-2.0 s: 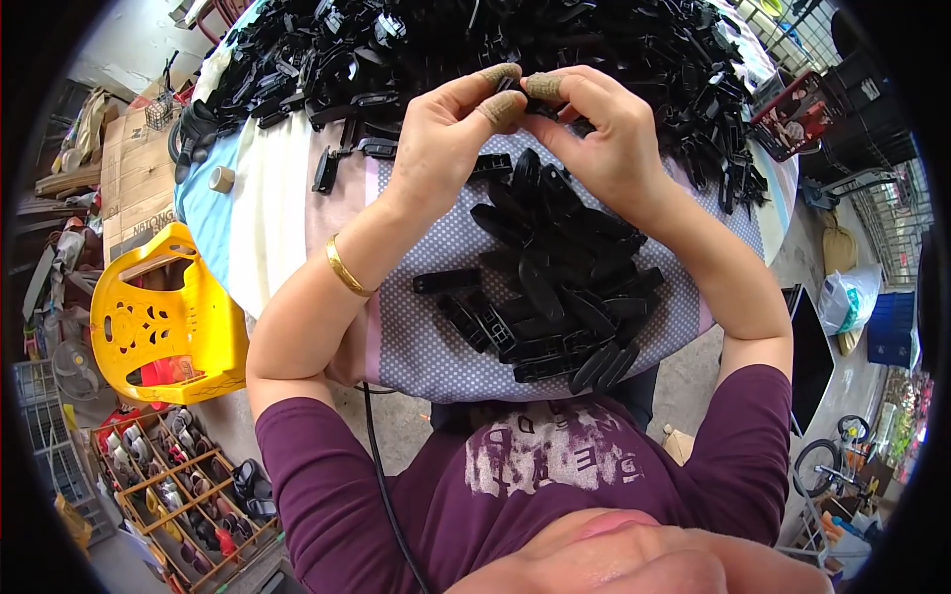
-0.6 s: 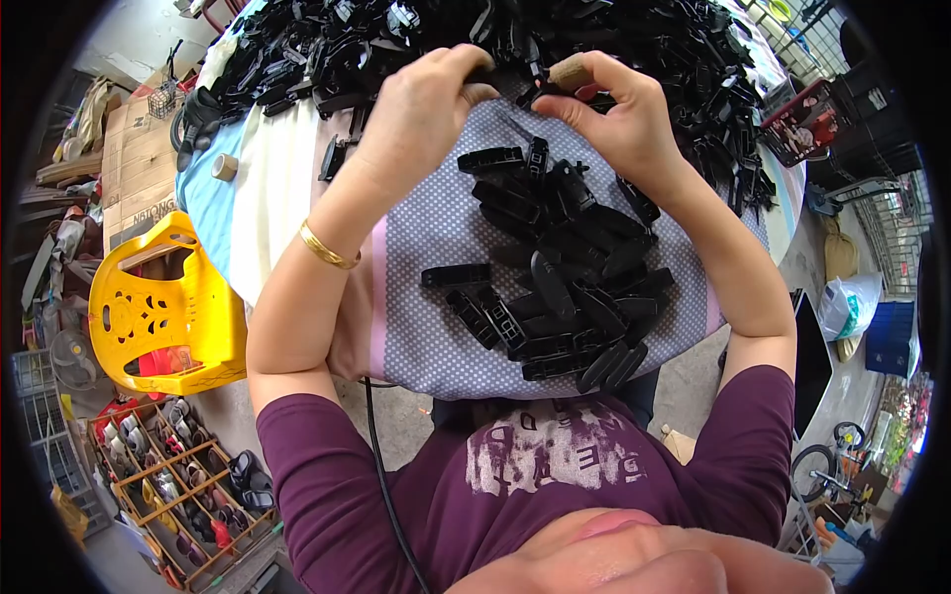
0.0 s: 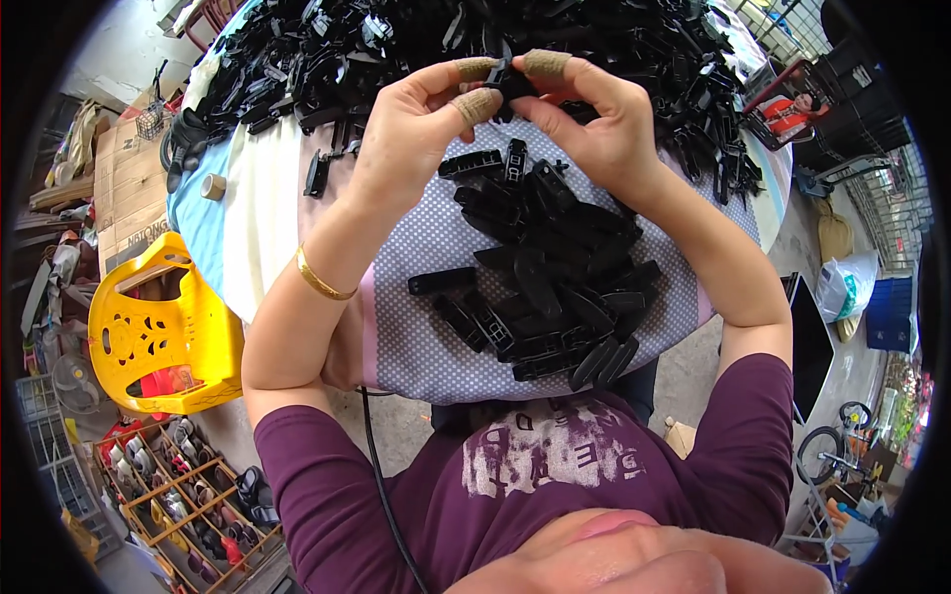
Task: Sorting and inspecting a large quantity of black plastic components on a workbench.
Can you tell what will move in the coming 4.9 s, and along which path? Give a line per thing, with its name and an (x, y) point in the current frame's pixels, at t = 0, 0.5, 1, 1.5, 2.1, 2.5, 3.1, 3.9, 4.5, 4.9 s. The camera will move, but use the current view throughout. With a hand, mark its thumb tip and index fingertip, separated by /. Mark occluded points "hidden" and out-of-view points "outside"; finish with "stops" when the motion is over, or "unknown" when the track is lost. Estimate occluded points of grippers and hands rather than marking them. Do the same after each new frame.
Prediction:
black plastic clip: (514, 85) (510, 91) (516, 110) (516, 192) (516, 192) (516, 192) hidden hidden hidden hidden
black plastic clip: hidden hidden hidden hidden (579, 82) (516, 87) (482, 109) (516, 98) (523, 108) (525, 137)
left hand: (490, 100)/(492, 69) (500, 96)/(498, 66) (498, 107)/(511, 73) (373, 175)/(343, 111) (468, 110)/(448, 71) (499, 106)/(496, 81) (470, 92)/(479, 65) (500, 105)/(482, 53) (505, 114)/(502, 46) (539, 156)/(531, 52)
right hand: (522, 107)/(517, 59) (516, 112)/(517, 78) (507, 148)/(508, 111) (549, 96)/(534, 71) (550, 84)/(571, 78) (529, 102)/(518, 78) (526, 139)/(507, 130) (523, 118)/(517, 74) (513, 141)/(505, 97) (549, 111)/(543, 92)

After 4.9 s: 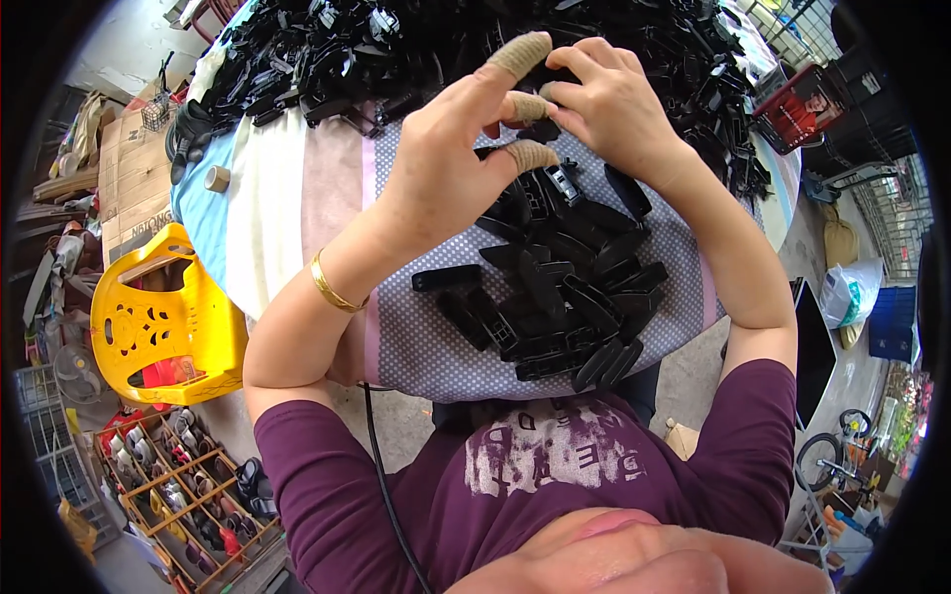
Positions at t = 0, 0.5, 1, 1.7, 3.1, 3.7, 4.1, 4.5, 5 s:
black plastic clip: (532, 134) (605, 259) stops
black plastic clip: hidden hidden (501, 108) (514, 93) (544, 244) stops
black plastic clip: hidden hidden hidden hidden hidden (582, 82) (530, 81) (536, 72) (539, 88)
left hand: (546, 153)/(540, 47) (520, 139)/(521, 111) (477, 112)/(478, 87) (495, 99)/(497, 66) (558, 204)/(567, 157) (502, 102)/(501, 81) (498, 69)/(525, 53) (523, 99)/(523, 54) (524, 84)/(526, 52)
right hand: (557, 108)/(551, 89) (551, 97)/(536, 73) (524, 113)/(519, 104) (531, 93)/(511, 71) (613, 66)/(606, 55) (582, 96)/(574, 69) (546, 107)/(534, 69) (552, 94)/(545, 58) (535, 100)/(545, 70)

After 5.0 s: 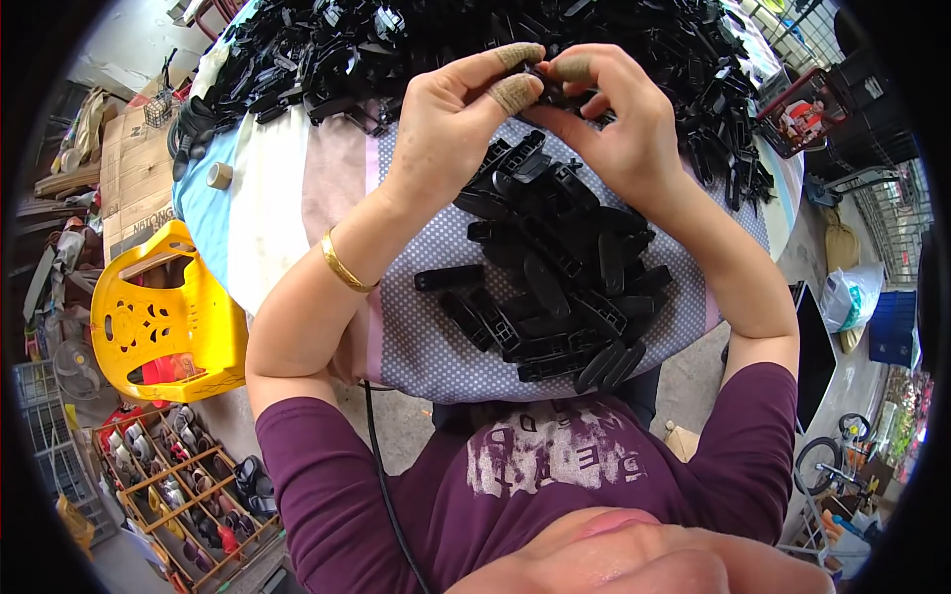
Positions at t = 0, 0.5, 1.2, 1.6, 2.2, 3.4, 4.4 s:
black plastic clip: (547, 89) (538, 104) (544, 234) (544, 234) (544, 234) (544, 234) hidden
black plastic clip: hidden hidden (603, 45) (540, 85) (539, 80) (551, 102) (612, 263)
left hand: (532, 85)/(534, 52) (537, 98)/(545, 67) (534, 111)/(535, 84) (537, 104)/(531, 65) (520, 91)/(524, 56) (531, 100)/(548, 64) (489, 93)/(472, 78)
right hand: (542, 101)/(552, 70) (557, 113)/(546, 91) (595, 56)/(594, 13) (551, 104)/(541, 65) (548, 105)/(544, 70) (534, 137)/(544, 113) (628, 28)/(614, 13)

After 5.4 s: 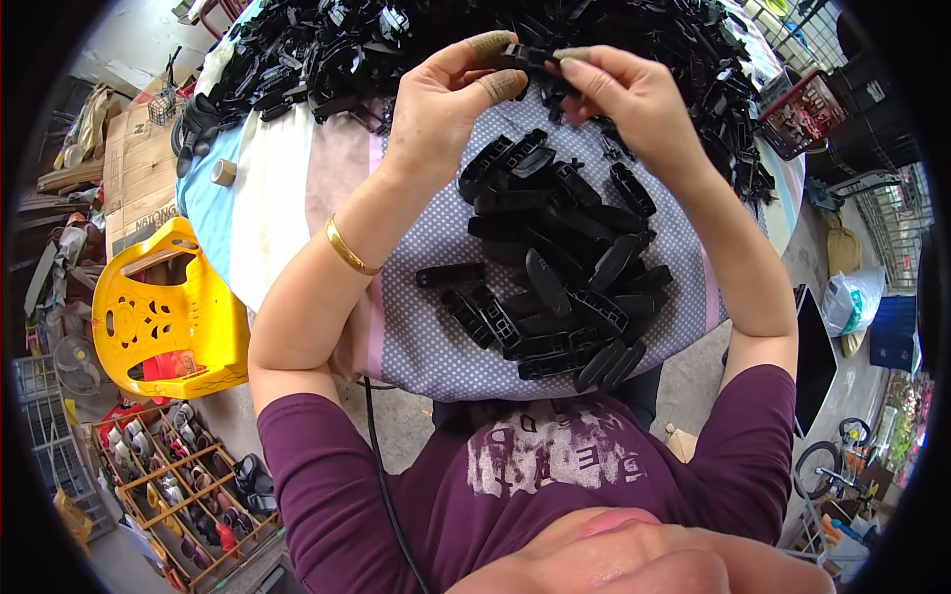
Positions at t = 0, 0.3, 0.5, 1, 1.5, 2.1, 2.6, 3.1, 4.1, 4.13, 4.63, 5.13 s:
black plastic clip: (532, 61) (536, 70) (533, 72) (540, 93) (586, 217) (600, 223) stops
black plastic clip: hidden hidden hidden hidden hidden (559, 87) (554, 85) (555, 78) (550, 93) (547, 92) (491, 183) (491, 183)
left hand: (517, 83)/(508, 39) (516, 82)/(511, 40) (518, 80)/(516, 42) (522, 82)/(540, 51) (562, 190)/(577, 154) (476, 80)/(488, 65) (532, 79)/(541, 51) (538, 87)/(529, 57) (533, 80)/(552, 52) (534, 80)/(551, 52) (492, 72)/(503, 49) (503, 59)/(518, 31)
right hand: (570, 65)/(550, 60) (560, 74)/(546, 76) (556, 81)/(548, 73) (533, 125)/(537, 103) (562, 130)/(541, 100) (568, 83)/(541, 55) (565, 82)/(542, 59) (573, 78)/(555, 59) (538, 125)/(545, 102) (540, 124)/(547, 98) (557, 84)/(542, 57) (557, 85)/(558, 68)

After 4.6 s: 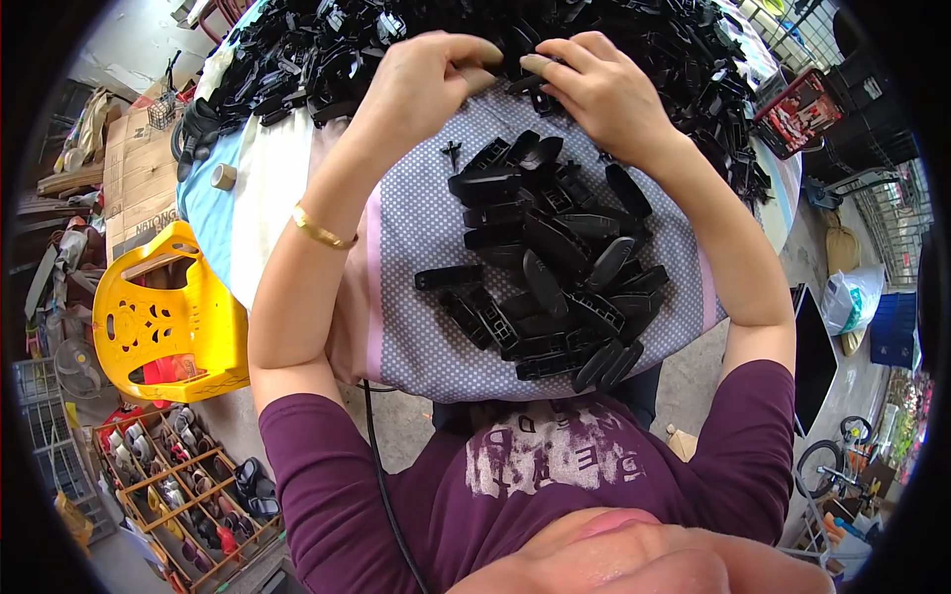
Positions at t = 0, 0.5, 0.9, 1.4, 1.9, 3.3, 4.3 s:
black plastic clip: hidden hidden (609, 34) (532, 66) (521, 80) (476, 264) (476, 264)
black plastic clip: hidden hidden hidden hidden hidden (576, 88) (536, 80)
left hand: (483, 76)/(494, 54) (494, 63)/(508, 35) (500, 92)/(519, 59) (503, 91)/(500, 47) (510, 92)/(506, 46) (500, 66)/(504, 34) (517, 88)/(519, 54)
right hand: (548, 86)/(533, 60) (548, 88)/(549, 71) (589, 40)/(583, 4) (558, 62)/(536, 51) (527, 92)/(526, 78) (563, 93)/(556, 67) (555, 78)/(534, 74)

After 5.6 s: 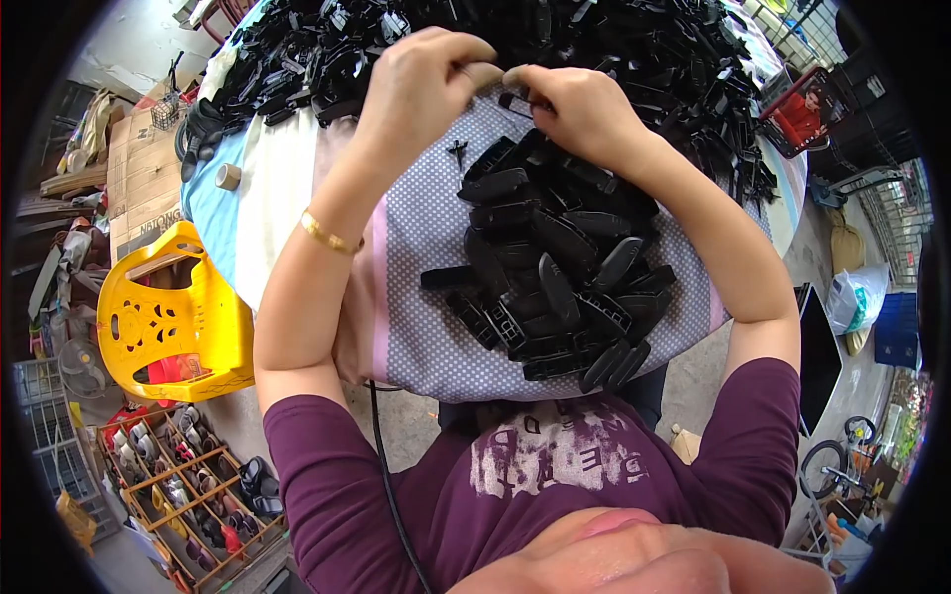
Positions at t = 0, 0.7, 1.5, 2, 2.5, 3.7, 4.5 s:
black plastic clip: hidden (586, 61) (558, 66) (540, 75) (544, 87) (523, 256) (523, 256)
black plastic clip: hidden hidden hidden hidden hidden (602, 71) (563, 64)
left hand: (498, 88)/(495, 61) (518, 71)/(529, 36) (521, 91)/(526, 39) (525, 92)/(523, 49) (535, 90)/(526, 45) (543, 49)/(558, 36) (532, 81)/(535, 51)
right hand: (533, 103)/(518, 82) (603, 43)/(579, 31) (560, 77)/(551, 37) (546, 102)/(540, 63) (540, 111)/(545, 70) (618, 79)/(598, 57) (573, 69)/(568, 22)

